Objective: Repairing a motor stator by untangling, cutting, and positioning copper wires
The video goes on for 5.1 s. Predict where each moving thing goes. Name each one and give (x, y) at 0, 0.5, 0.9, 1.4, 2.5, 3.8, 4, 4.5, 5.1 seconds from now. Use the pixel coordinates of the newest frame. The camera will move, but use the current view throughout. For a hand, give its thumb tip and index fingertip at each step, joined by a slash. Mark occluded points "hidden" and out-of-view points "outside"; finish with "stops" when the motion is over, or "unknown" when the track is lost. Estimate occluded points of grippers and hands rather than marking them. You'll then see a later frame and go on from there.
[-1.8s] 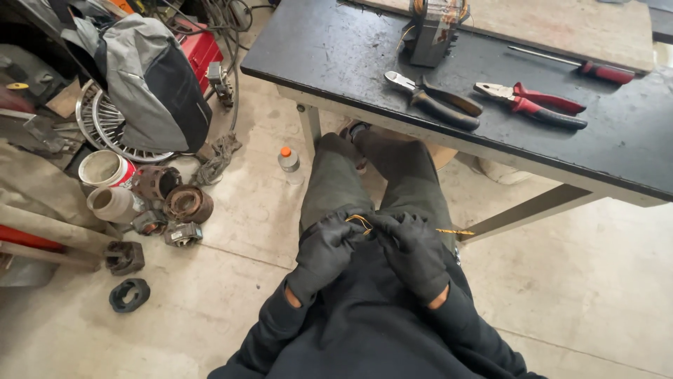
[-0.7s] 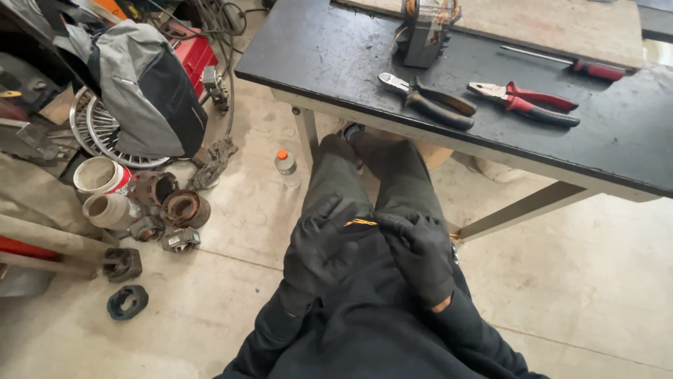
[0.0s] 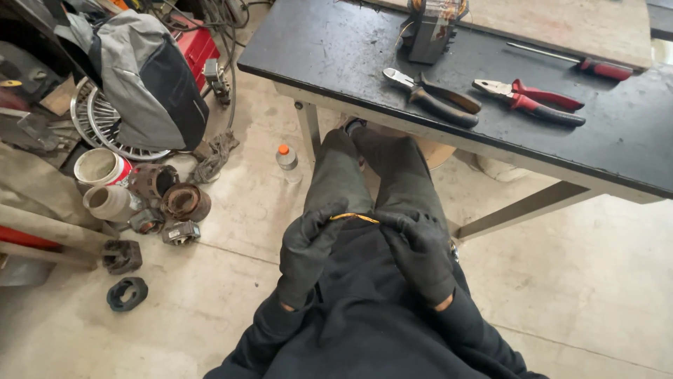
twisted copper wire bundle: (363, 218) (363, 228) (368, 238) (386, 205) (341, 171) (347, 208) (357, 204) (448, 140) outside
left hand: (343, 221)/(343, 203) (359, 233)/(356, 218) (353, 231)/(357, 225) (380, 258)/(377, 253) (366, 228)/(361, 219) (333, 191)/(335, 193) (349, 195)/(339, 193) (464, 133)/(468, 118) outside
right hand: (381, 227)/(378, 217) (370, 237)/(361, 221) (378, 244)/(365, 236) (385, 238)/(371, 241) (366, 242)/(368, 238) (393, 236)/(380, 252) (402, 214)/(390, 211) (446, 199)/(446, 182) outside

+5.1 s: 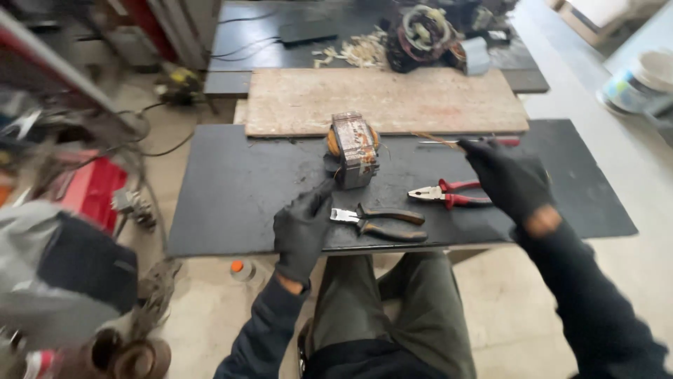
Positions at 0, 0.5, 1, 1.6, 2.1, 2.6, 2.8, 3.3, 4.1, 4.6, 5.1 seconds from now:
twisted copper wire bundle: (442, 141) (458, 157) (474, 172) stops
motor stator with copper windings: (353, 149) (353, 149) (364, 142) (366, 144) (368, 150) (367, 149) (364, 151) (355, 150) (350, 143) stops
left hand: (330, 202)/(331, 180) (339, 172)/(342, 160) (334, 168)/(334, 162) (337, 173)/(338, 170) (338, 179)/(337, 175) (332, 180)/(335, 170) (335, 173)/(334, 162) (327, 145)/(328, 140) (336, 163)/(335, 147) (344, 168)/(342, 150) (339, 164)/(332, 128)
right hand: (474, 161)/(466, 142) (414, 141)/(407, 132) (389, 146)/(386, 135) (400, 144)/(394, 144) (389, 152)/(389, 158) (389, 155)/(389, 161) (389, 156)/(389, 161) (399, 148)/(401, 145) (391, 152)/(394, 148) (382, 153)/(381, 153) (401, 148)/(402, 146)

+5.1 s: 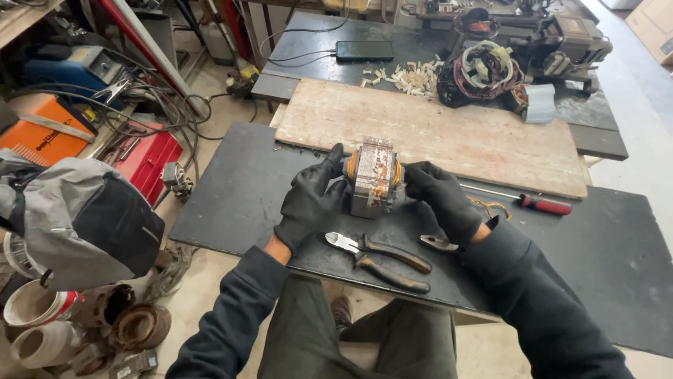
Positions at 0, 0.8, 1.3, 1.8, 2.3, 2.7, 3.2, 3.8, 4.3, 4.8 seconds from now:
left hand: (342, 185)/(338, 145) (344, 188)/(346, 144) (344, 151)/(352, 150) (340, 173)/(347, 168) (350, 189)/(352, 181) (339, 162)/(346, 156) (344, 170)/(355, 156) (354, 186)/(356, 175) (347, 173)/(353, 165) (345, 168)/(356, 151)
right hand: (409, 173)/(410, 171) (393, 177)/(393, 173) (401, 176)/(401, 175) (401, 180)/(398, 180) (401, 178)/(401, 178) (416, 168)/(415, 162) (396, 176)/(400, 168) (399, 189)/(398, 192) (410, 176)/(410, 176) (399, 174)/(399, 168)

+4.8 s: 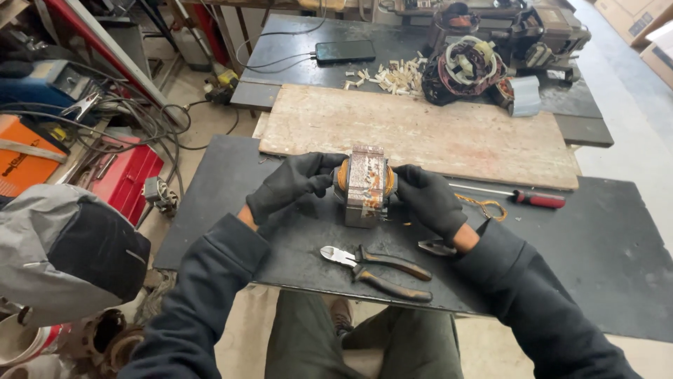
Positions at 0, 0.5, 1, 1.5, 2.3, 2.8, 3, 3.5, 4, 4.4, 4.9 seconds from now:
left hand: (335, 179)/(345, 160) (333, 187)/(341, 175) (326, 173)/(338, 161) (338, 200)/(345, 183) (337, 172)/(345, 160) (335, 190)/(336, 186) (334, 193)/(335, 194) (321, 163)/(331, 155) (322, 170)/(334, 160) (321, 164)/(331, 166) (327, 166)/(324, 184)
right hand: (391, 181)/(391, 174) (394, 186)/(393, 192) (390, 193)/(393, 175) (389, 180)/(388, 177) (391, 186)/(390, 173) (389, 183)/(386, 183) (385, 190)/(386, 191) (389, 186)/(393, 185) (384, 187)/(384, 176) stops

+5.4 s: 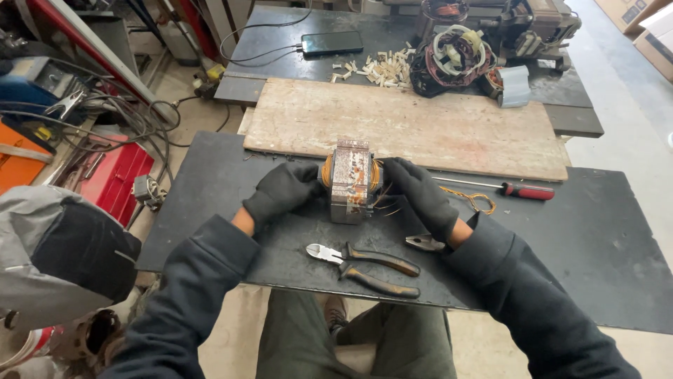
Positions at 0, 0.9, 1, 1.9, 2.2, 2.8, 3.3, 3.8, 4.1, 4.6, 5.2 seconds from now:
left hand: (321, 185)/(324, 186) (322, 157)/(322, 185) (319, 154)/(320, 182) (313, 142)/(319, 160) (316, 145)/(320, 162) (318, 148)/(320, 162) (313, 149)/(322, 161) (316, 151)/(323, 161) (314, 148)/(324, 157) (318, 148)/(323, 144) (313, 145)/(319, 149)
right hand: (377, 167)/(374, 162) (378, 173)/(381, 171) (375, 171)/(379, 171) (386, 164)/(390, 161) (385, 163)/(387, 158) (394, 156)/(395, 152) (388, 158)/(389, 155) (395, 155)/(397, 151) (386, 159)/(389, 156) (403, 156)/(424, 120) (400, 161)/(393, 151)

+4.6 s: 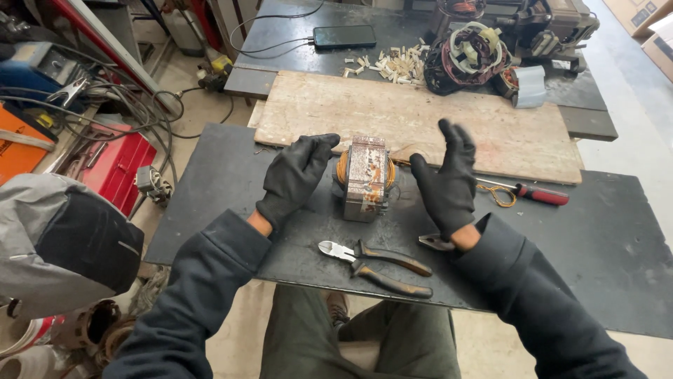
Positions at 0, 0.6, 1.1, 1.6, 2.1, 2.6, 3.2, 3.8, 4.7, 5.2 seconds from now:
left hand: (329, 146)/(334, 141) (325, 142)/(330, 146) (327, 147)/(336, 148) (329, 150)/(335, 149) (330, 151)/(334, 150) (329, 149)/(333, 148) (326, 154)/(338, 140) (327, 157)/(343, 145) (322, 158)/(331, 155) (336, 182)/(333, 176)
right hand: (415, 155)/(438, 120) (411, 161)/(404, 150) (404, 158)/(402, 155) (396, 166)/(391, 157) (393, 164)/(391, 152) (391, 158)/(389, 150) (386, 162)/(383, 152) (388, 164)/(387, 155) (392, 164)/(389, 156) (416, 157)/(418, 150)

